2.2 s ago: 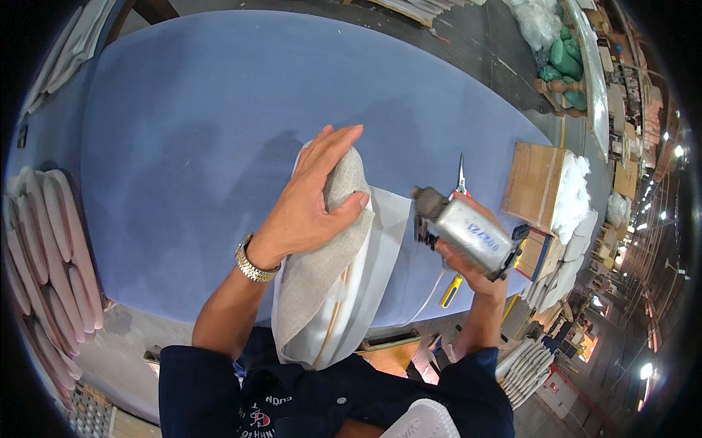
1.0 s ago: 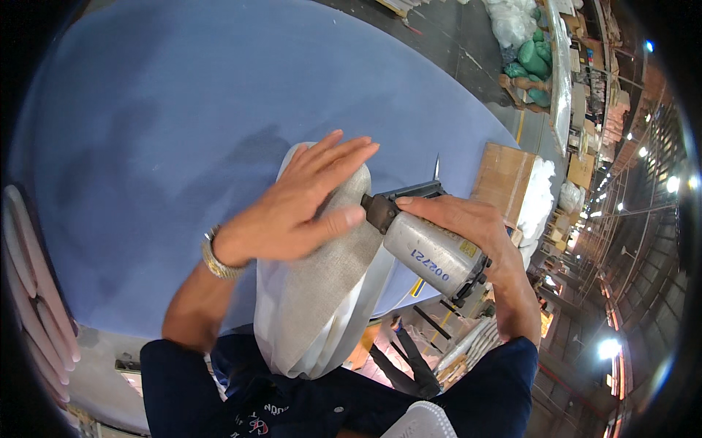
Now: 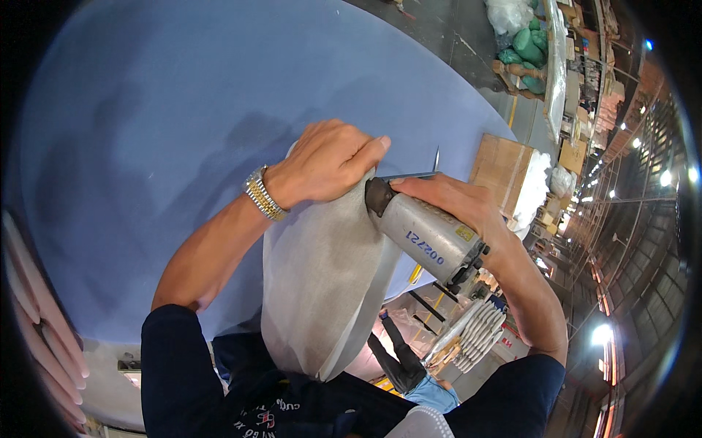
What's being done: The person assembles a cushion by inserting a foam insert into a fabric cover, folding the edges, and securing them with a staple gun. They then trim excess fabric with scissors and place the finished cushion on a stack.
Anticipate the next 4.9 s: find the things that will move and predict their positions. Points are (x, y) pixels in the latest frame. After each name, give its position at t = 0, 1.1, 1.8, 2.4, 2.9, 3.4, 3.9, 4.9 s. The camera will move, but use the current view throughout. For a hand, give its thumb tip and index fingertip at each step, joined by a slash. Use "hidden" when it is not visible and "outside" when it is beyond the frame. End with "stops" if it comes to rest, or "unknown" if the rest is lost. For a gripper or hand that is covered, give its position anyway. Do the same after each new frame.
grey fabric-covered cushion: (324, 263) (413, 414) (353, 429) (218, 357) (231, 349) (260, 352) (291, 383) (271, 262)
silver pneumatic staple gun: (426, 232) (389, 277) stops
left hand: (384, 144)/(355, 170) (587, 410)/(497, 379) outside (220, 428)/(190, 418) (179, 374)/(175, 347) (241, 337)/(229, 316) (254, 388)/(235, 349) (274, 176)/(269, 112)
right hand: (419, 249)/(396, 183) (391, 250)/(406, 221) (453, 428)/(361, 412) (273, 212)/(253, 210) (346, 346)/(316, 295) (366, 430)/(324, 401) (323, 405)/(396, 399) (319, 121)/(306, 127)

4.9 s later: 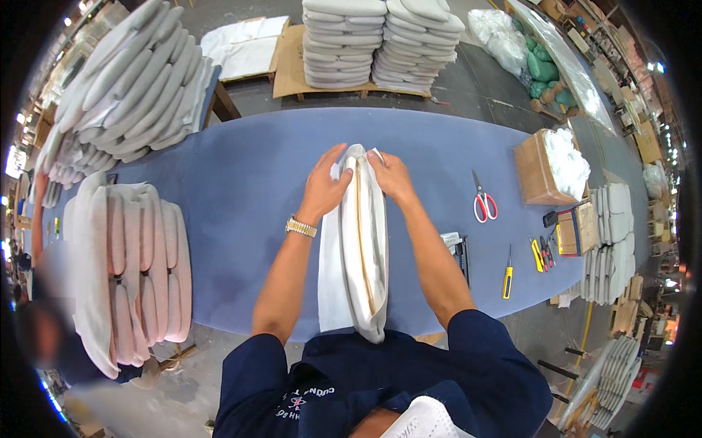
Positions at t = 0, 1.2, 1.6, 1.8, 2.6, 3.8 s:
grey fabric-covered cushion: (360, 241) (404, 258) (415, 250) (422, 245) (415, 248) (414, 231)
left hand: (349, 172)/(342, 149) (419, 172)/(417, 175) (415, 177)/(418, 186) (418, 185)/(420, 195) (430, 183)/(432, 176) (421, 197)/(423, 173)
right hand: (367, 155)/(367, 165) (425, 176)/(423, 187) (421, 182)/(422, 192) (418, 198)/(429, 209) (414, 215)/(420, 220) (449, 256)/(462, 226)

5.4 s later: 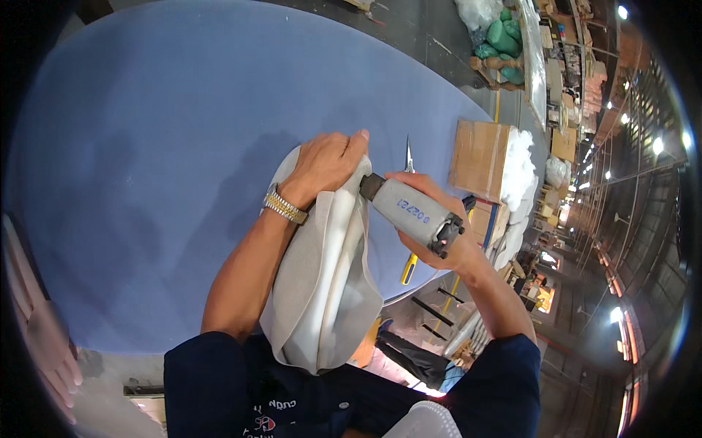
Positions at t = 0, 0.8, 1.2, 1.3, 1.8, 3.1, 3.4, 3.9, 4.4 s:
grey fabric-covered cushion: (329, 263) (306, 273) (385, 434) (390, 436) outside (238, 427) (282, 416) (238, 394) (236, 330)
silver pneumatic staple gun: (411, 212) (385, 203) (348, 244) (346, 272) stops
left hand: (365, 132)/(354, 168) (351, 122)/(347, 160) (637, 356)/(460, 366) (580, 427)/(450, 402) outside outside outside outside (192, 364)/(170, 349)
right hand: (401, 235)/(393, 180) (388, 231)/(389, 181) (357, 270)/(364, 241) (399, 316)/(399, 296) outside outside outside (314, 264)/(292, 276) (248, 276)/(245, 246)

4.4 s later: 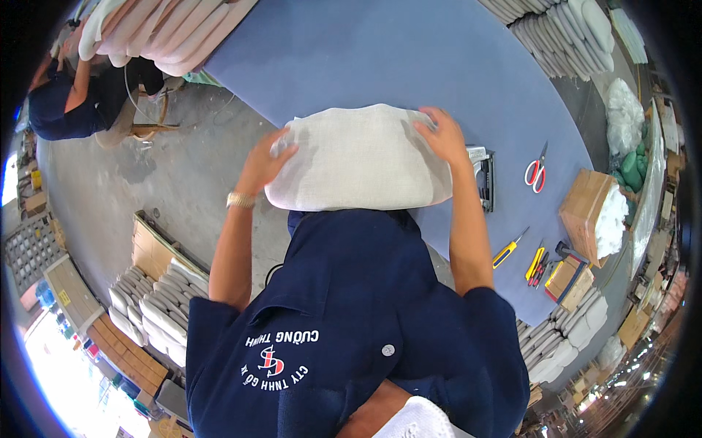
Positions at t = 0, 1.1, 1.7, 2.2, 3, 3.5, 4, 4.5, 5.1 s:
grey fabric-covered cushion: (360, 159) (355, 161) (371, 150) (370, 159) (370, 135) (358, 126) (363, 125) (362, 142) (351, 119)
left hand: (296, 149)/(288, 131) (339, 110)/(326, 117) (338, 102)/(326, 107) (374, 109)/(356, 115) (383, 99)/(362, 107) (427, 111)/(412, 108) (421, 104)/(404, 103) (385, 107)/(376, 107) (287, 118)/(298, 111)
right hand: (414, 123)/(423, 111) (352, 105)/(370, 116) (393, 108)/(404, 111) (382, 101)/(391, 112) (485, 127)/(472, 124) (487, 127)/(468, 112) (471, 136)/(463, 126) (428, 144)/(452, 159) (393, 101)/(431, 113)

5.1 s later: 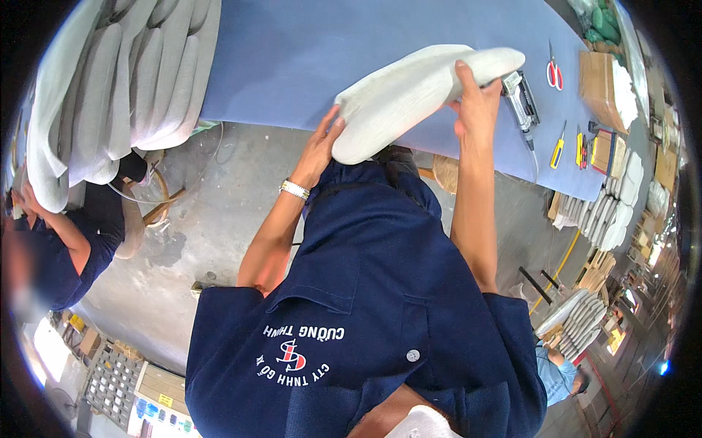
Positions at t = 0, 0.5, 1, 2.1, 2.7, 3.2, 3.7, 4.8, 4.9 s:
grey fabric-covered cushion: (411, 93) (414, 61) (415, 76) (415, 5) (415, 11) (397, 28) (566, 57) (491, 138) (495, 137)
left hand: (340, 119)/(337, 106) (390, 84)/(382, 83) (376, 73)/(364, 73) (354, 25)/outside outside outside unknown
right hand: (456, 64)/(479, 62) (407, 89)/(427, 68) (470, 123)/(469, 114) (407, 180)/(405, 154) (410, 188)/(404, 163) (448, 179)/(431, 162) (557, 147)/(601, 76) (518, 117)/(518, 110) (523, 120)/(524, 112)

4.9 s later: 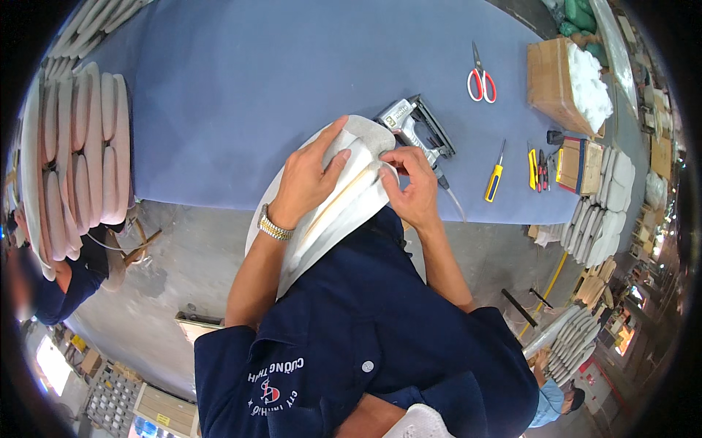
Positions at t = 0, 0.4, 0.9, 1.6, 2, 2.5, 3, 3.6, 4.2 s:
grey fabric-covered cushion: (335, 203) (330, 219) (311, 208) (338, 92) (316, 105) (296, 108) (249, 106) (257, 134) (228, 162)
red-handled scissors: (479, 73) (479, 73) (479, 73) (479, 73) (479, 73) (479, 73) (479, 73) (479, 79) (470, 98)
left hand: (347, 156)/(344, 120) (348, 165)/(359, 126) (251, 201)/(252, 185) (273, 148)/(284, 141) (268, 146)/(282, 140) (219, 149)/(230, 135) (108, 90)/(142, 83) (137, 70)/(150, 76) (90, 107)/(132, 118)
right hand: (386, 169)/(386, 159) (362, 186)/(368, 194) (374, 150)/(373, 176) (342, 84)/(346, 76) (295, 186)/(297, 176) (269, 170)/(278, 165) (222, 171)/(224, 162) (468, 85)/(478, 78) (467, 98)/(479, 86)

